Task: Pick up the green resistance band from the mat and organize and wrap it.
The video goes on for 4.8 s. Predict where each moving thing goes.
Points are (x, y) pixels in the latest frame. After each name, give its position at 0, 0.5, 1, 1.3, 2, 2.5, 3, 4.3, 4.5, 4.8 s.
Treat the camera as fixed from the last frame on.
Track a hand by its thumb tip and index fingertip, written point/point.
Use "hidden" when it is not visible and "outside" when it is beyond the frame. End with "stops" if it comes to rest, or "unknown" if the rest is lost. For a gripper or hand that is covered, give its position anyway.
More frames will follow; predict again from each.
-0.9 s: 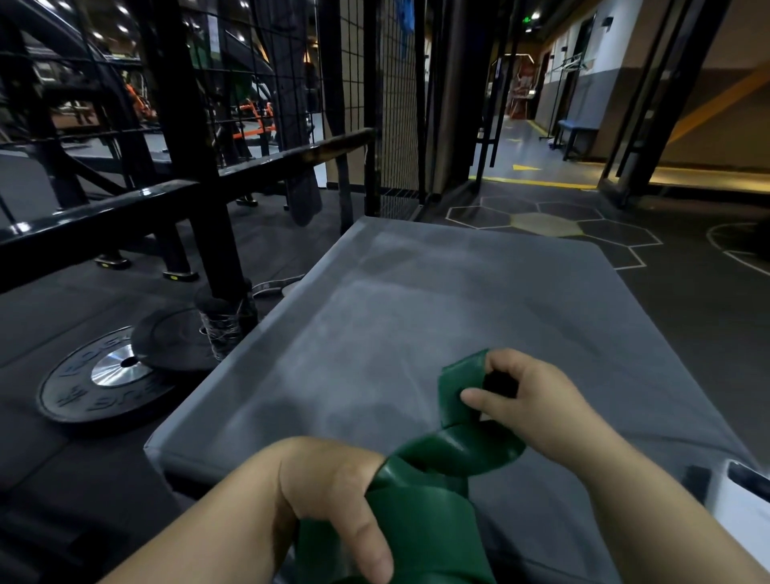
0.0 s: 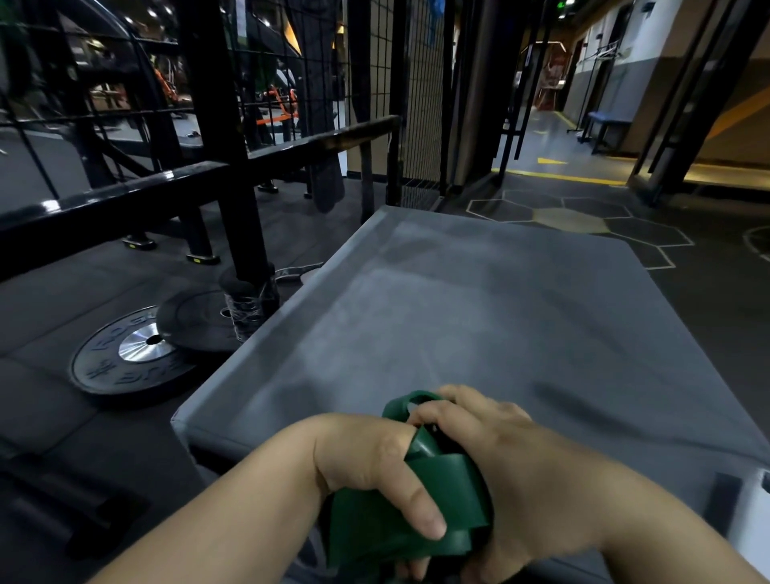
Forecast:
dark green resistance band: (415, 494) (419, 439) (438, 434) (455, 416) (481, 404) (489, 392) (500, 379) (489, 371) (488, 385) (484, 378)
right hand: outside/(398, 417) (449, 481)/(428, 399) (464, 438)/(439, 374) (477, 403)/(477, 355) (481, 411)/(442, 396) (523, 348)/(497, 352) (536, 341)/(503, 340) (497, 357)/(462, 350) (484, 347)/(466, 358) (523, 337)/(471, 355)

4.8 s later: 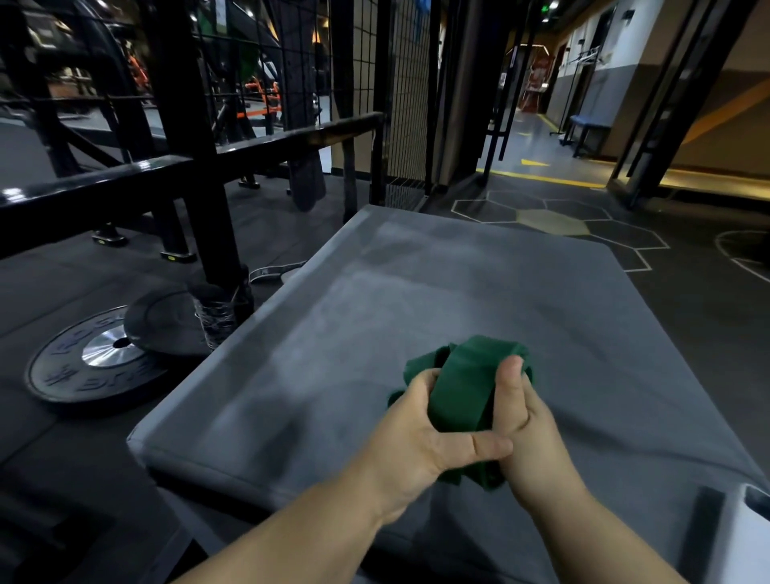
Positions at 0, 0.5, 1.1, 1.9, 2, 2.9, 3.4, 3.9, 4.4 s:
dark green resistance band: (467, 397) (430, 411) (329, 409) (5, 174) outside outside outside outside outside
left hand: (506, 453)/(471, 385) (427, 419)/(434, 379) (320, 387)/(371, 368) outside outside outside outside outside outside
right hand: (508, 356)/(453, 370) (539, 336)/(563, 371) (336, 421)/(298, 319) (25, 109)/outside outside outside outside outside outside

